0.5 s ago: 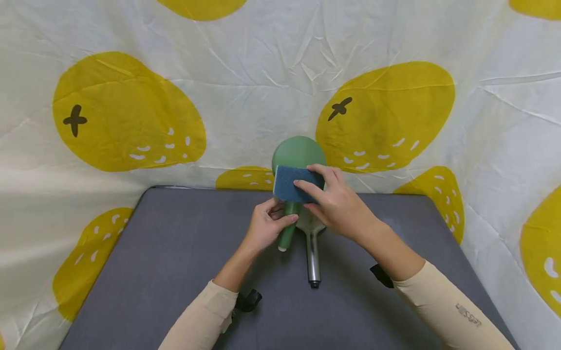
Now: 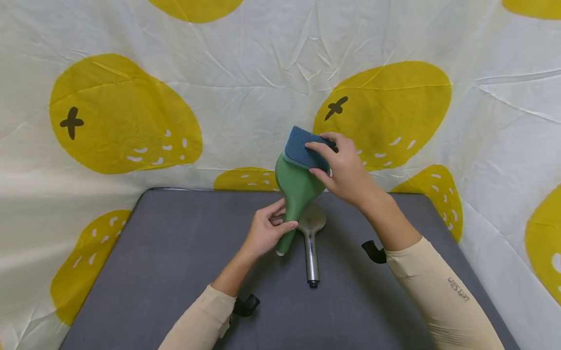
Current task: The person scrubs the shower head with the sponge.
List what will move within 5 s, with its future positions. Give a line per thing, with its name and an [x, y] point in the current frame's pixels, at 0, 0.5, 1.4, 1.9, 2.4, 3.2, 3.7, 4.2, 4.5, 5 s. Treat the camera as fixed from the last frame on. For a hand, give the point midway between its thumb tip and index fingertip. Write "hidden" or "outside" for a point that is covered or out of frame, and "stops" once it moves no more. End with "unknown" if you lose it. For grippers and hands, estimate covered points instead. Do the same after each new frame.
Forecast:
green shower head: [297, 193] [287, 210] [289, 188] [280, 176] [287, 190] [276, 183] [287, 191] [285, 205] [285, 209] [298, 198]
blue sponge: [309, 150] [292, 188] [319, 151] [294, 195] [315, 157] [294, 198] [314, 162] [295, 181] [291, 185] [315, 149]
left hand: [300, 210] [296, 209] [293, 207] [290, 206] [290, 209] [288, 207] [293, 211] [297, 212] [295, 212] [300, 217]
right hand: [314, 160] [300, 199] [326, 161] [302, 207] [323, 167] [304, 208] [322, 175] [304, 193] [301, 196] [324, 162]

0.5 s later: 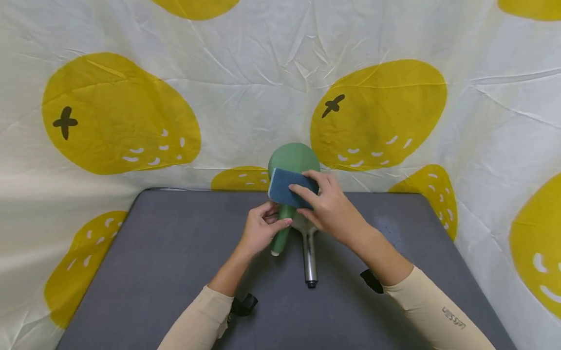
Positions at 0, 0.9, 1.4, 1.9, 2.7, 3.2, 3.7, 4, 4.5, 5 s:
green shower head: [287, 211] [288, 189] [279, 176] [286, 191] [275, 184] [286, 192] [284, 205] [284, 209] [297, 199] [294, 211]
blue sponge: [292, 189] [318, 152] [293, 196] [315, 158] [294, 199] [314, 163] [294, 182] [291, 186] [315, 150] [295, 191]
right hand: [300, 200] [326, 161] [301, 208] [323, 167] [304, 209] [322, 176] [304, 194] [300, 197] [324, 163] [304, 201]

